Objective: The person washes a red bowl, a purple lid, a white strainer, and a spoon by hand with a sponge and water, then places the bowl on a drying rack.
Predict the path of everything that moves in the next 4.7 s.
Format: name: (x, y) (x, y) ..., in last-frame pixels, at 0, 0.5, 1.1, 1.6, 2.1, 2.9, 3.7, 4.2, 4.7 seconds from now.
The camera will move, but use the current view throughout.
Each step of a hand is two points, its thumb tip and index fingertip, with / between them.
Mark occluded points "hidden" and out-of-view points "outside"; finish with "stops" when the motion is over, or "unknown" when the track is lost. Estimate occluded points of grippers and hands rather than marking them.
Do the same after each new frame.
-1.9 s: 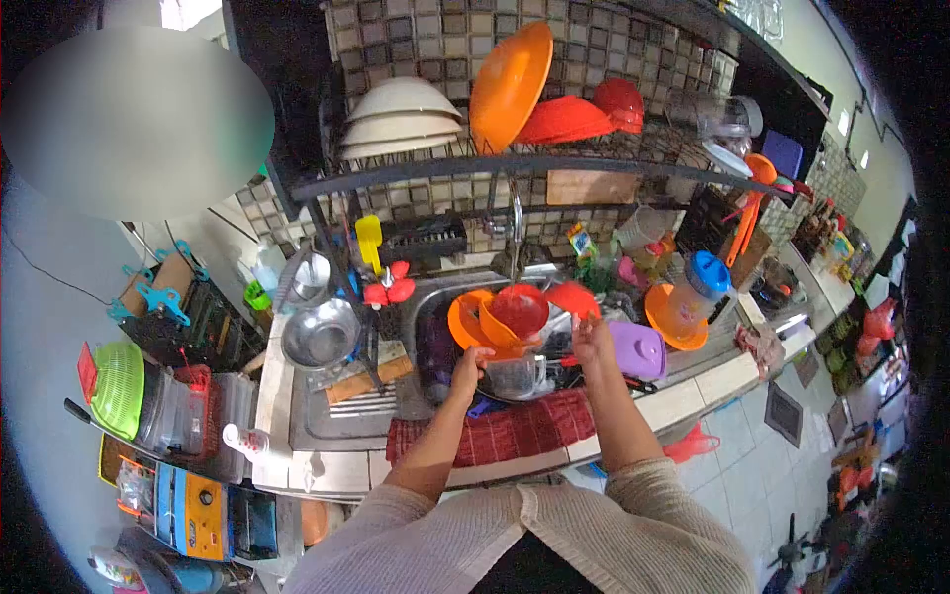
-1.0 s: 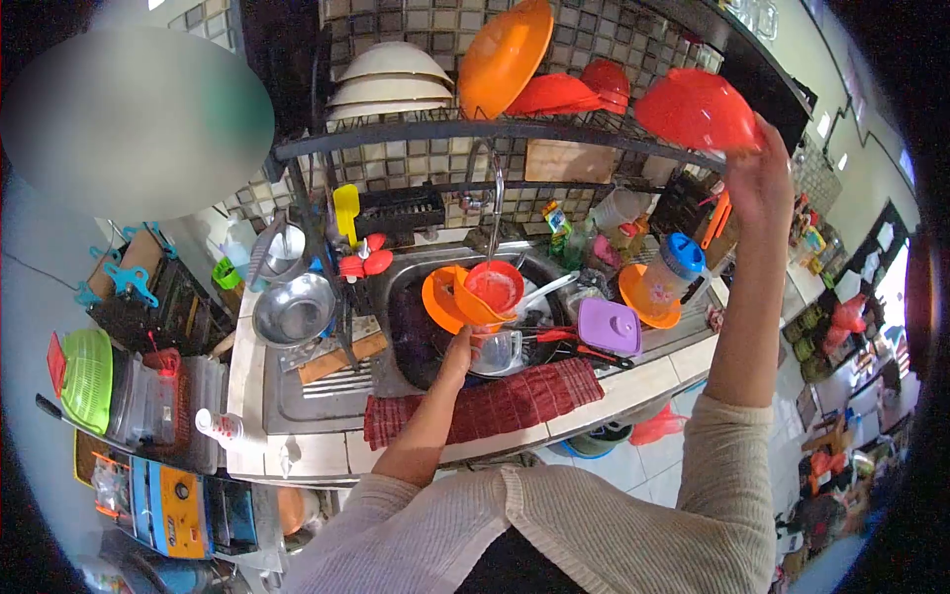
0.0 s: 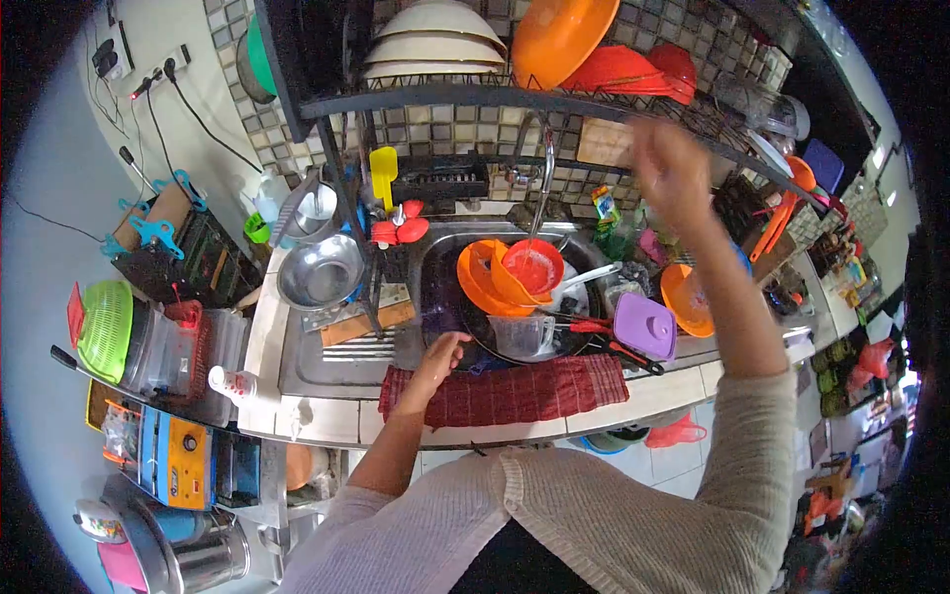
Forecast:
red plastic bowl: (531, 266) (530, 267) (554, 263) (518, 249) (541, 250) (522, 262) (545, 236) (522, 244) (543, 246)
left hand: (454, 334)/(468, 341) (449, 377)/(450, 373) (513, 337)/(514, 336) (487, 250)/(506, 248) (503, 227)/(525, 230) (481, 253)/(497, 247) (534, 238)/(521, 235) (486, 218)/(509, 221) (505, 226)/(525, 234)
right hand: (636, 148)/(629, 129) (546, 263)/(560, 256) (573, 276)/(572, 274) (536, 261)/(529, 260) (574, 266)/(575, 255) (549, 246)/(537, 238) (550, 259)/(547, 247) (535, 264)/(534, 231) (566, 228)/(556, 225)

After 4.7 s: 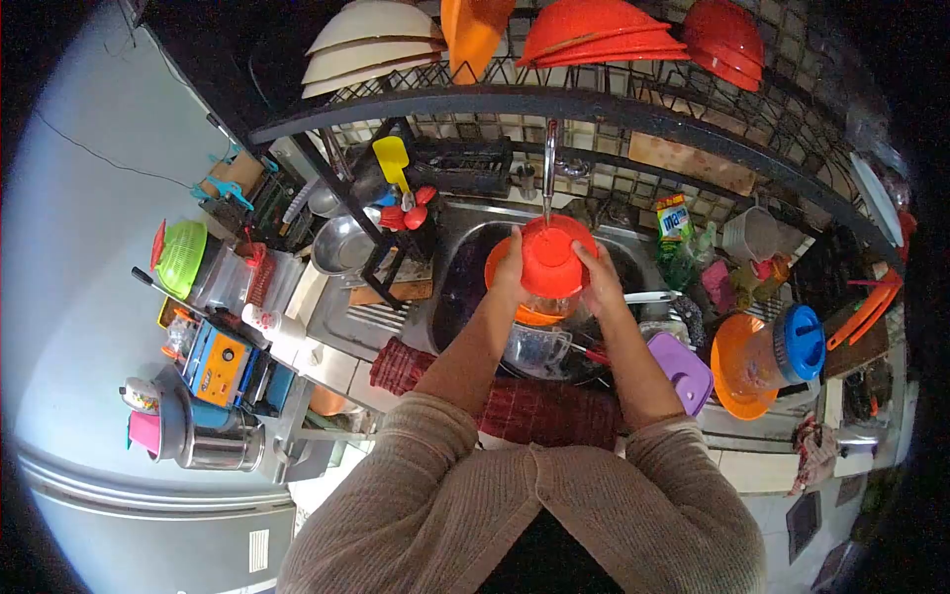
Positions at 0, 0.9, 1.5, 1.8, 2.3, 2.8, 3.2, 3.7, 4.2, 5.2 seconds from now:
red plastic bowl: (555, 257) (569, 246) (527, 248) (561, 251) (545, 245) (545, 249) (527, 241) (556, 243) (546, 242) (529, 241)
left hand: (514, 227)/(547, 238) (557, 259)/(554, 249) (496, 222)/(520, 221) (519, 226)/(544, 230) (517, 231)/(552, 248) (520, 246)/(526, 222) (499, 242)/(534, 244) (524, 218)/(542, 218) (526, 247)/(550, 255) (493, 237)/(523, 232)
right hand: (582, 242)/(580, 235) (577, 266)/(586, 246) (550, 283)/(528, 246) (587, 252)/(609, 233) (561, 228)/(564, 241) (565, 266)/(556, 254) (546, 275)/(533, 228) (572, 251)/(594, 226) (560, 226)/(565, 233) (559, 226)/(574, 204)

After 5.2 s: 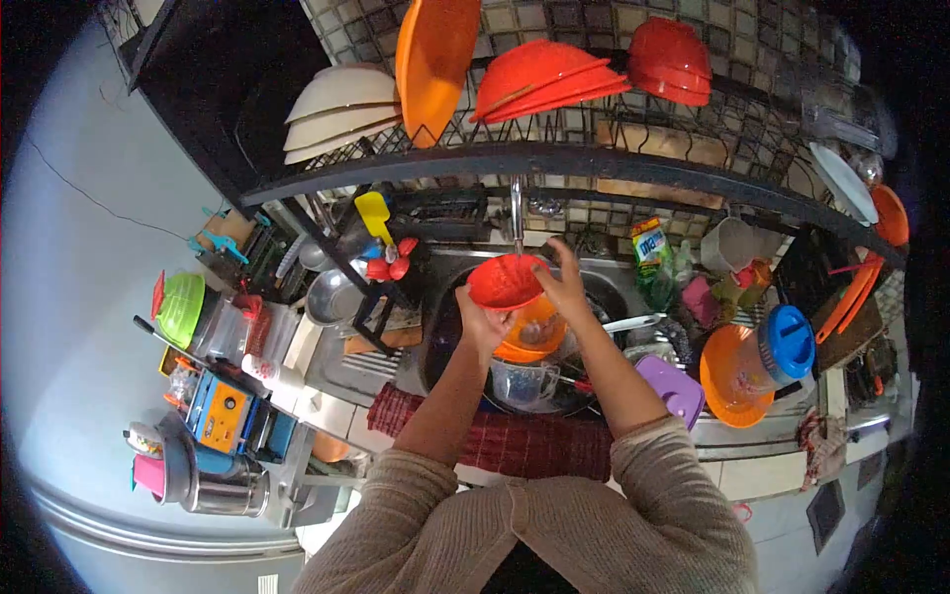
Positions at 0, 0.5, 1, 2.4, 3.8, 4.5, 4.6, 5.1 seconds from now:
red plastic bowl: (506, 282) (536, 275) (526, 297) (506, 279) (515, 290) (514, 283) (506, 291) (489, 311)
left hand: (472, 282)/(501, 274) (497, 279)/(520, 283) (485, 280)/(510, 273) (441, 356)/(455, 360) (432, 323)/(450, 337) (384, 381)/(396, 382) (364, 384)/(375, 383) (335, 392)/(338, 396)
right hand: (533, 265)/(546, 242) (552, 300)/(556, 257) (564, 301)/(563, 281) (500, 267)/(506, 259) (519, 285)/(522, 285) (507, 321)/(502, 310) (506, 318)/(501, 308) (504, 274)/(500, 276)

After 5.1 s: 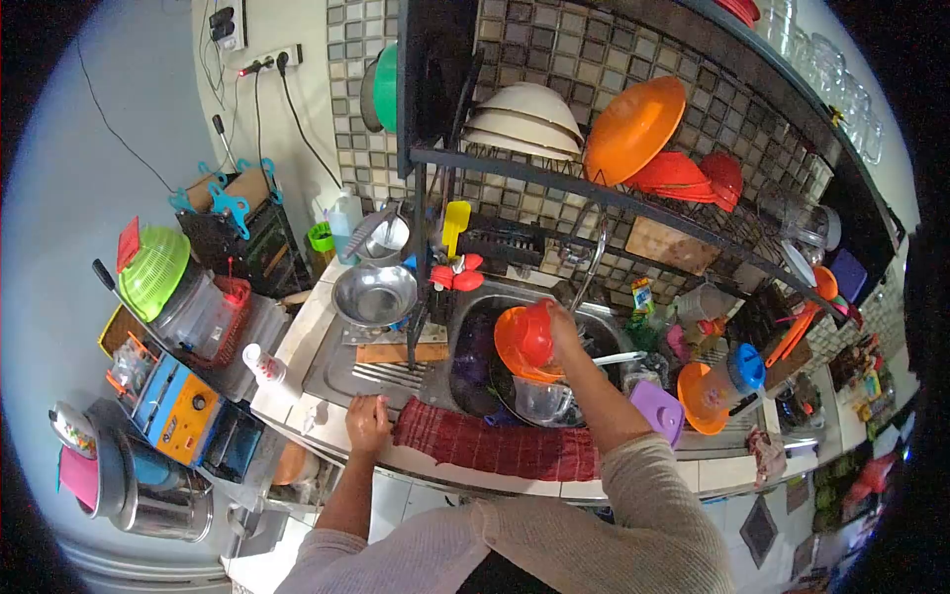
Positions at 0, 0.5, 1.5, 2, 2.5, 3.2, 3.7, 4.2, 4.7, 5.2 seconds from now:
red plastic bowl: (536, 333) (569, 313) (558, 298) (561, 324) (541, 308) (557, 315) (555, 305) (579, 312) (565, 324) (602, 312)
left hand: (383, 399)/(383, 405) (399, 373)/(404, 375) (472, 321)/(480, 328) (481, 326)/(490, 325) (485, 349)/(482, 365) (509, 357)/(521, 362) (507, 366)/(518, 373) (546, 383)/(554, 387) (553, 351)/(553, 350) (599, 324)/(602, 306)
right hand: (557, 302)/(549, 304) (562, 348)/(562, 337) (563, 335)/(557, 327) (553, 346)/(552, 336) (556, 287)/(554, 294) (582, 302)/(572, 303) (563, 287)/(565, 296) (583, 318)/(583, 315) (594, 309)/(583, 303) (633, 329)/(625, 325)

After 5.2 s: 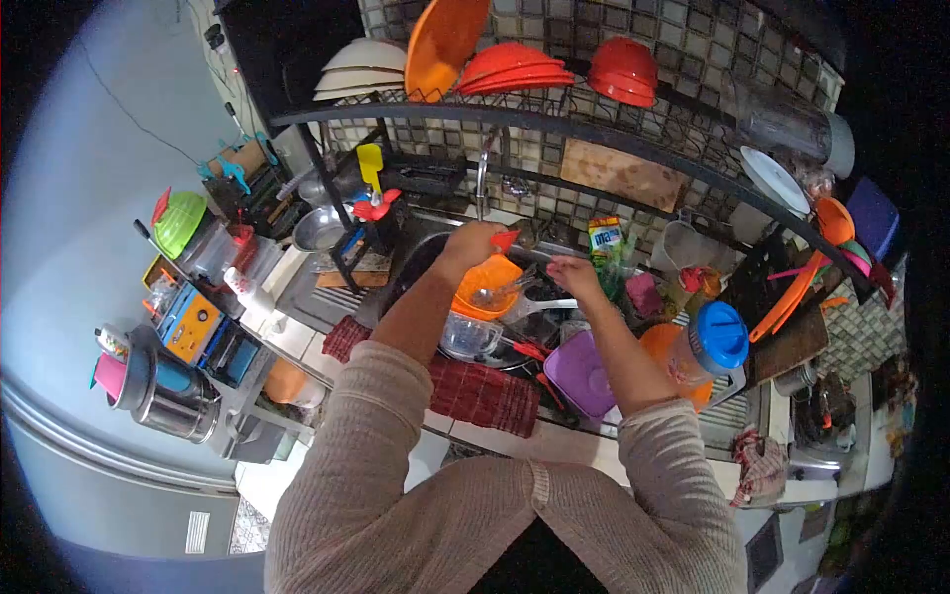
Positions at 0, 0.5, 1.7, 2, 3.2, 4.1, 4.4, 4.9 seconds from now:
red plastic bowl: (502, 239) (450, 239) (447, 236) (482, 248) (426, 242) (491, 236) (481, 253) (459, 250)
left hand: (497, 252)/(504, 233) (449, 270)/(455, 267) (429, 230)/(457, 236) (476, 209)/(481, 216) (401, 233)/(403, 226) (505, 217)/(494, 215) (483, 220)/(474, 221) (446, 237)/(454, 235)
right hand: (555, 263)/(549, 259) (459, 208)/(468, 220) (441, 217)/(459, 216) (483, 260)/(486, 258) (590, 358)/(586, 351) (594, 369)/(593, 377) (531, 287)/(528, 306) (470, 203)/(480, 218)

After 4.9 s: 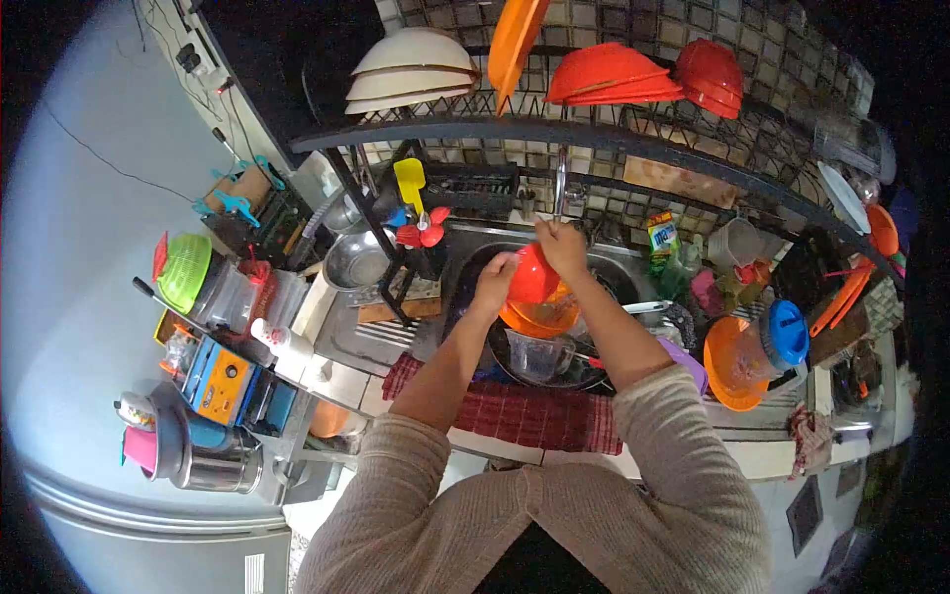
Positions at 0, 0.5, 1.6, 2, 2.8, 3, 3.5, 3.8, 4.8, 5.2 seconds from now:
red plastic bowl: (533, 273) (547, 259) (549, 274) (542, 287) (659, 252) (714, 92) (602, 36) (593, 45) (588, 63) (588, 63)
bunch of metal spoons: (558, 309) (558, 309) (558, 309) (558, 309) (558, 309) (558, 309) (558, 309) (558, 309) (557, 302) (546, 290)
left hand: (516, 260)/(523, 256) (548, 300)/(551, 292) (553, 282)/(548, 273) (522, 285)/(527, 284) (700, 289)/(679, 268) (771, 89)/(751, 90) (612, 26)/(606, 28) (631, 44)/(643, 70) (388, 394)/(404, 392) (443, 339)/(458, 337)
right hand: (541, 221)/(550, 235) (560, 268)/(557, 250) (657, 356)/(651, 346) (669, 355)/(665, 350) (639, 374)/(633, 370) (623, 388)/(618, 385) (626, 395)/(620, 390) (631, 387)/(627, 382) (562, 305)/(563, 293) (548, 298)/(548, 296)

